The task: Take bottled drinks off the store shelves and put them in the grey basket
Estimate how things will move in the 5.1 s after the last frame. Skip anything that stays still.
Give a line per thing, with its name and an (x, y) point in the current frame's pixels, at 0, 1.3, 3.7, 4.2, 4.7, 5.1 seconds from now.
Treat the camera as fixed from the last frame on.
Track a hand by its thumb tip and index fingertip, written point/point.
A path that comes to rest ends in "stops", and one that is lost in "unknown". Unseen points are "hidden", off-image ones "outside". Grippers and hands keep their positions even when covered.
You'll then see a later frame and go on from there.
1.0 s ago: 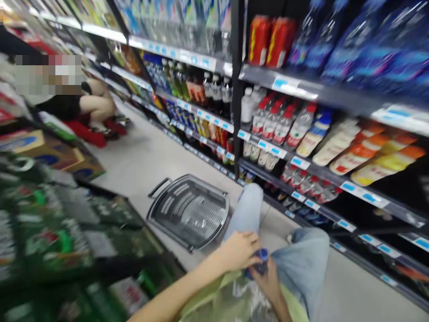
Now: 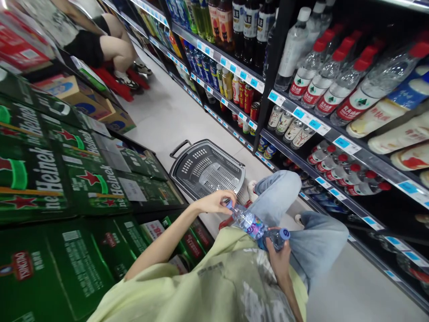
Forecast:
small blue Ganten water bottle: (247, 221) (232, 180) hidden hidden hidden hidden
small blue Ganten water bottle: (276, 238) hidden (267, 228) (275, 229) stops
left hand: (234, 214)/(232, 208) (232, 181)/(230, 179) unknown

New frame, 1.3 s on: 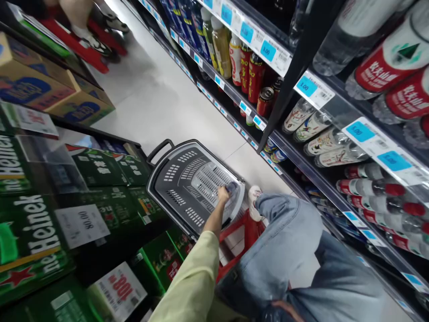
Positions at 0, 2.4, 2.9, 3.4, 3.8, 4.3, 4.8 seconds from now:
small blue Ganten water bottle: hidden (273, 301) (285, 316) (283, 319) outside outside (233, 233)

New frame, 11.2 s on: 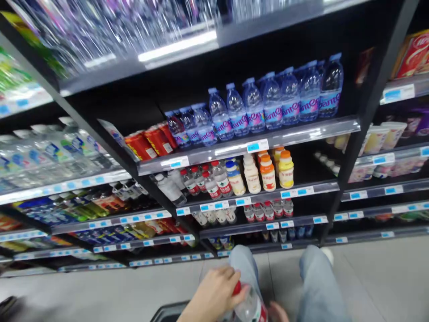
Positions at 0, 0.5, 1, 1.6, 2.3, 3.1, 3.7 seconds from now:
red-capped clear water bottle: (232, 309) outside outside outside outside outside outside
red-capped clear water bottle: (251, 305) (273, 320) (269, 303) outside outside outside outside
left hand: (244, 288)/(237, 287) (268, 289)/(263, 297) outside (252, 308)/(251, 310) (233, 299)/(234, 304) (226, 300)/(228, 305) outside

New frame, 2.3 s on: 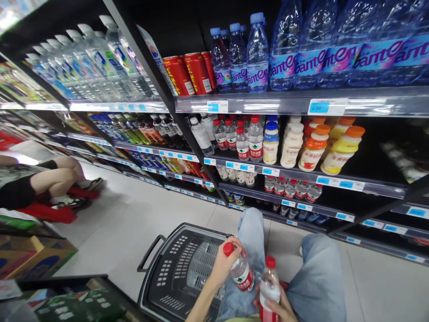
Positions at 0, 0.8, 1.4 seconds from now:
red-capped clear water bottle: (239, 267) (237, 266) (215, 263)
left hand: (242, 246)/(241, 249) (236, 244)/(235, 247) (207, 249)/(202, 256)
right hand: (268, 302)/(264, 284) (281, 279)/(266, 276) (281, 272)/(266, 274)

